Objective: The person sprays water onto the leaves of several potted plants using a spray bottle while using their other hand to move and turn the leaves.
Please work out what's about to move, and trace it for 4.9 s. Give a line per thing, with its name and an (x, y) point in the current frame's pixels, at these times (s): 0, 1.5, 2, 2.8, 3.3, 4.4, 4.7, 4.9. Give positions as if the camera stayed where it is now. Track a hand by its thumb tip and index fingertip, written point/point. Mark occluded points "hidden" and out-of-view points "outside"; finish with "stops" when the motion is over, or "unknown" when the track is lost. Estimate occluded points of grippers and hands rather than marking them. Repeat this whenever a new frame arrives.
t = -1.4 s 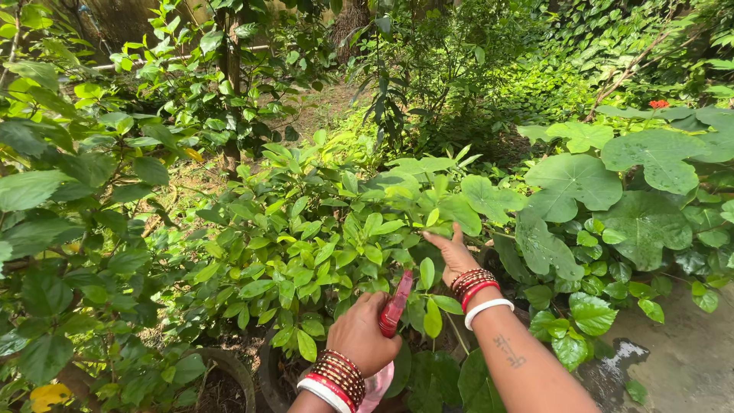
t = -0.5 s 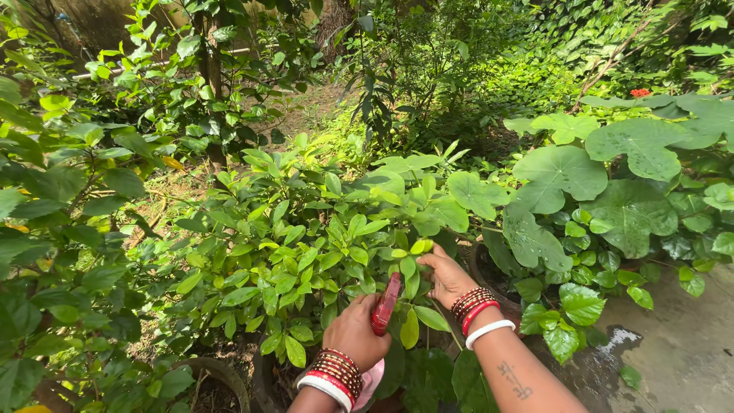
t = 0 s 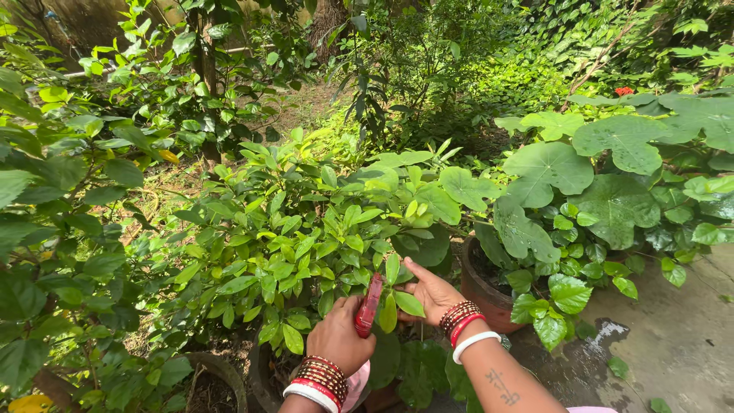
pink spray bottle with red trigger head: (362, 337) outside (319, 411) (308, 377) (307, 390) (493, 373) (529, 356) (532, 331)
left hand: (369, 336)/(360, 301) outside/(341, 392) (331, 407)/(320, 359) (315, 374)/(304, 343) (313, 385)/(303, 355) (506, 364)/(493, 324) (544, 345)/(529, 308) (545, 324)/(529, 294)
right hand: (409, 259)/(391, 266) (408, 304)/(397, 298) (368, 296)/(372, 296) (349, 275)/(346, 280) (355, 284)/(354, 283) (537, 311)/(525, 308) (577, 290)/(561, 287) (573, 272)/(558, 270)

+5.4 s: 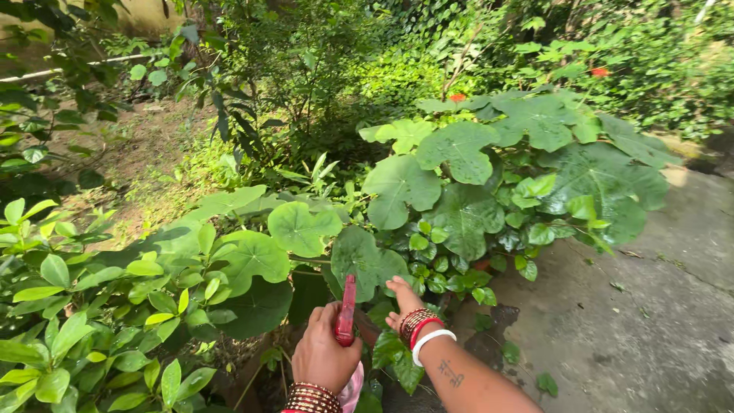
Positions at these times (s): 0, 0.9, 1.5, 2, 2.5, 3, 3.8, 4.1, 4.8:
pink spray bottle with red trigger head: (345, 345) (368, 337) (387, 324) (405, 283) (487, 239) (589, 209) (661, 199) (664, 180) (643, 158)
left hand: (355, 337)/(342, 305) (375, 330)/(356, 306) (393, 313)/(375, 298) (424, 268)/(392, 251) (507, 217)/(464, 192) (516, 181)/(508, 177) (549, 157)/(544, 157) (534, 144)/(528, 144) (547, 148)/(540, 136)
right hand: (389, 282)/(396, 279) (372, 282)/(371, 284) (366, 276)/(363, 277) (410, 284)/(393, 278) (468, 243)/(461, 224) (574, 207)/(559, 182) (638, 193)/(624, 179) (645, 175)/(622, 162) (625, 152)/(612, 144)

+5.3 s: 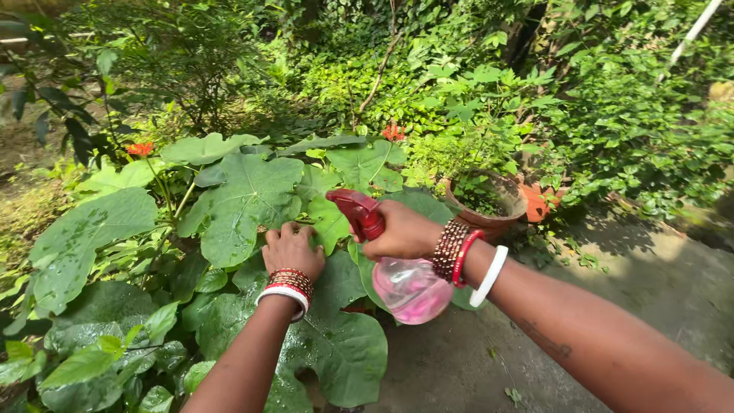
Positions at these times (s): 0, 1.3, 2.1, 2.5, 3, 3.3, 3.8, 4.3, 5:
pink spray bottle with red trigger head: (397, 259) (412, 229) (449, 245) (463, 262) (490, 290) (518, 307) (542, 294) (517, 285) (477, 235)
left hand: (319, 250)/(312, 231) (327, 211)/(313, 201) (380, 225)/(356, 199) (385, 229)/(358, 201) (386, 241)/(368, 197) (401, 264)/(384, 219) (427, 278)/(407, 234) (430, 261)/(406, 225) (402, 222)/(371, 171)
right hand: (364, 253)/(357, 238) (380, 207)/(375, 183) (411, 222)/(411, 217) (422, 239)/(417, 230) (446, 267)/(447, 260) (474, 278)/(467, 272) (501, 265)/(501, 262) (476, 264)/(471, 255) (441, 215)/(438, 209)

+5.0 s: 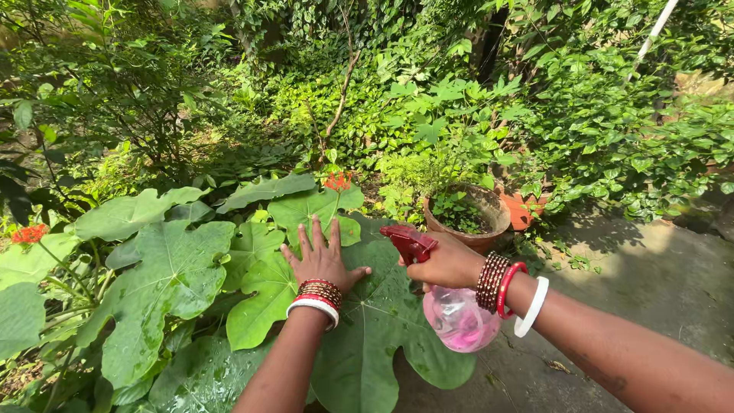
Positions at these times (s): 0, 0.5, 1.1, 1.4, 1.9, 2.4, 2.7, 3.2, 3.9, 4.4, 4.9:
pink spray bottle with red trigger head: (448, 293) (426, 254) (408, 245) (437, 249) (490, 252) (488, 252) (439, 238) (337, 258) (234, 341) (255, 332) (250, 339)
left hand: (371, 274)/(333, 219) (376, 275)/(339, 232) (386, 277)/(352, 234) (380, 276)/(341, 227) (391, 258)/(367, 217) (405, 245)/(369, 218) (442, 246)/(416, 217) (351, 250)/(302, 219) (250, 332)/(213, 290) (269, 316)/(237, 281) (263, 327)/(231, 288)
right hand: (407, 271)/(405, 263) (385, 235)/(383, 230) (370, 225)/(369, 223) (402, 233)/(388, 219) (450, 238)/(446, 234) (452, 235)/(442, 226) (411, 213)/(409, 209) (335, 258)/(318, 221) (284, 284)/(288, 257) (288, 243)/(287, 243) (289, 228)/(276, 235)

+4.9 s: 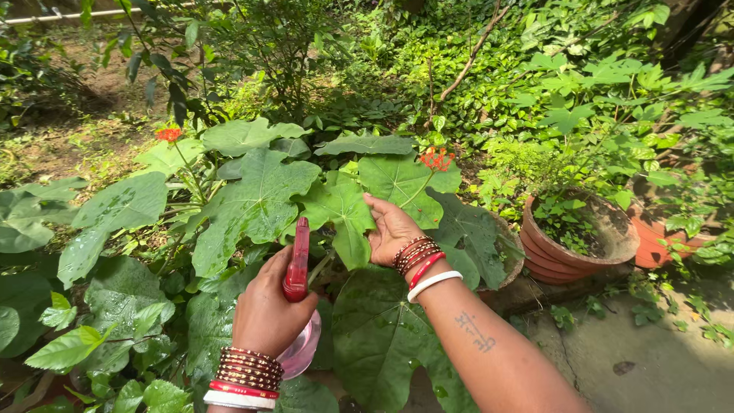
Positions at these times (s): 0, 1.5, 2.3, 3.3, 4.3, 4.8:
pink spray bottle with red trigger head: (296, 304) (259, 295) (255, 297) (295, 280) (232, 307) (234, 309)
left hand: (311, 297)/(291, 246) (273, 288)/(270, 244) (282, 289)/(266, 239) (309, 291)/(259, 219) (254, 298)/(214, 241) (253, 299)/(216, 245)
right hand: (365, 196)/(350, 199) (359, 227)/(368, 223) (366, 220)/(372, 222) (329, 258)/(306, 265) (297, 296)/(293, 262) (307, 254)/(315, 253)

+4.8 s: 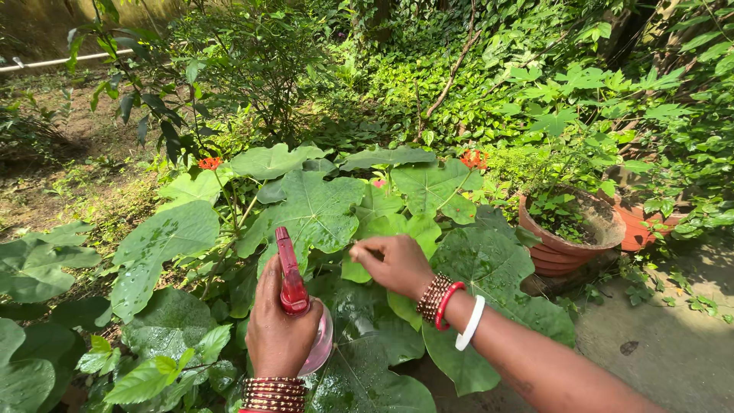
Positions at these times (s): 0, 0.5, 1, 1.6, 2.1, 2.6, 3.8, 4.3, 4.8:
pink spray bottle with red trigger head: (299, 311) (293, 312) (292, 307) (277, 320) (281, 324) (283, 317) (265, 309) (234, 317) (226, 316)
left hand: (315, 300)/(275, 254) (308, 302)/(275, 254) (297, 306)/(283, 273) (285, 316)/(270, 271) (289, 319)/(275, 274) (289, 313)/(275, 269) (279, 307)/(262, 257) (251, 316)/(239, 262) (239, 316)/(234, 259)
right hand: (354, 254)/(357, 255) (306, 246)/(316, 240) (330, 261)/(319, 238) (303, 256)/(287, 230) (327, 239)/(337, 184) (323, 225)/(320, 195) (328, 234)/(344, 195) (342, 229)/(357, 229) (352, 218)/(362, 221)

